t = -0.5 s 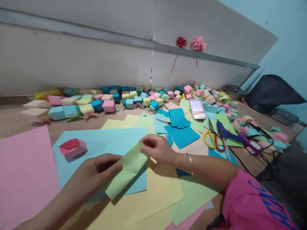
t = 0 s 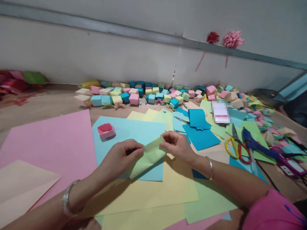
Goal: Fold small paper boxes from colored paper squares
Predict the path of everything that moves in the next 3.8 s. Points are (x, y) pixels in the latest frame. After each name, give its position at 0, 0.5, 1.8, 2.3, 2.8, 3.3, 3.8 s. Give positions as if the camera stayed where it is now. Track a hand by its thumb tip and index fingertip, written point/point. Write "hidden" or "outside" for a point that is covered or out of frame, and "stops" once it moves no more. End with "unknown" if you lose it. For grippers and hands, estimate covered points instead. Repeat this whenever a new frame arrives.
light green paper square: (149, 156) (150, 159) (150, 155) (155, 154) stops
left hand: (145, 150)/(147, 154) (145, 154)/(149, 156) (142, 149)/(145, 153) (150, 150)/(150, 154) (152, 162)/(157, 152) stops
right hand: (161, 145)/(161, 141) (164, 144)/(164, 145) (161, 143)/(163, 147) (161, 142)/(163, 148) (162, 142)/(164, 148) (162, 174)/(153, 166) (174, 176)/(164, 164)

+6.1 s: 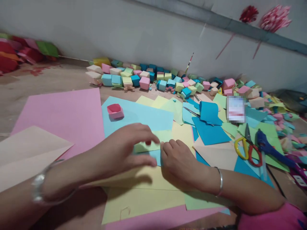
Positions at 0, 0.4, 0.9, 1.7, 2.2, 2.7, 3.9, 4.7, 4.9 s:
light green paper square: (150, 146) (153, 142) (154, 124) (153, 128) (153, 129) stops
right hand: (170, 156)/(167, 159) (167, 141)/(164, 129) (165, 140)/(165, 140) (165, 142)/(164, 147) (165, 151)/(161, 142) (166, 146)/(164, 147) (166, 139)/(168, 144) (166, 137)/(171, 144) (166, 137)/(171, 144)

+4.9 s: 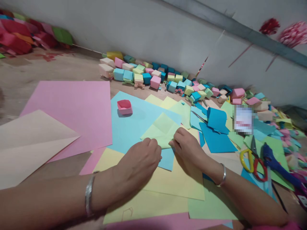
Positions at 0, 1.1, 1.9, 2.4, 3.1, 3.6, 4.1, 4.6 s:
light green paper square: (162, 132) (162, 130) (165, 130) (166, 131) (167, 130) (169, 132) (166, 131) (166, 131)
left hand: (152, 156)/(152, 160) (160, 166)/(159, 155) (160, 166)/(156, 157) (161, 171)/(162, 155) (161, 153)/(161, 156) (160, 143)/(157, 146) (152, 148)/(154, 151) (164, 150)/(155, 155)
right hand: (172, 139)/(178, 147) (172, 140)/(177, 146) (179, 155)/(176, 160) (184, 159)/(180, 164) (186, 149)/(183, 152) (180, 144)/(181, 150) (174, 143)/(178, 148) (172, 138)/(178, 144)

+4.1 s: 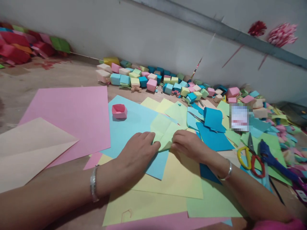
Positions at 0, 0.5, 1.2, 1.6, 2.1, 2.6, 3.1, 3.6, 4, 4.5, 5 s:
left hand: (150, 150)/(152, 152) (162, 151)/(154, 157) (160, 148)/(158, 152) (152, 157)/(164, 149) (160, 160)/(162, 151) (158, 159)/(159, 153) (157, 155)/(152, 156) (157, 142)/(152, 146) (155, 147)/(152, 147) (155, 146)/(153, 149) (151, 149)/(153, 152)
right hand: (172, 144)/(175, 149) (170, 139)/(176, 144) (171, 138)/(175, 144) (170, 138)/(175, 144) (168, 143)/(175, 142) (178, 144)/(182, 142) (186, 135)/(177, 135) (177, 138)/(173, 141) (168, 150)/(172, 150) (164, 140)/(170, 143) (163, 140)/(171, 142)

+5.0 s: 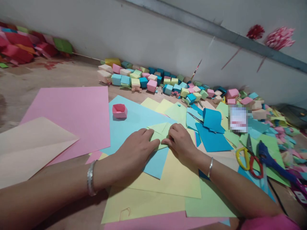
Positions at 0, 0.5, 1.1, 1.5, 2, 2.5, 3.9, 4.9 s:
left hand: (150, 149)/(152, 152) (149, 150)/(154, 152) (145, 149)/(160, 148) (151, 157)/(156, 151) (152, 160)/(161, 149) (150, 154)/(154, 153) (144, 134)/(149, 141) (152, 151)/(158, 152)
right hand: (162, 139)/(170, 142) (161, 139)/(169, 141) (160, 143)/(170, 141) (171, 146)/(178, 140) (171, 145)/(178, 140) (170, 145)/(177, 140) (176, 140)/(173, 145) (164, 141)/(172, 142)

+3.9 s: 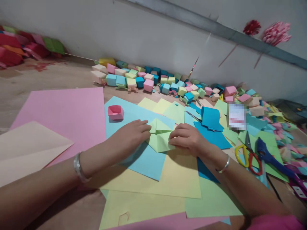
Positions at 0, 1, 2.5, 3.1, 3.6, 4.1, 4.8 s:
left hand: (141, 136)/(146, 143) (150, 153)/(156, 154) (153, 156)/(158, 155) (151, 160)/(158, 154) (151, 160)/(158, 154) (165, 166)/(167, 149) (154, 159)/(155, 159)
right hand: (174, 141)/(171, 146) (162, 141)/(170, 143) (161, 138)/(170, 140) (167, 142)/(175, 138) (174, 139)/(172, 137) (173, 140)/(172, 137) (171, 139)/(169, 139)

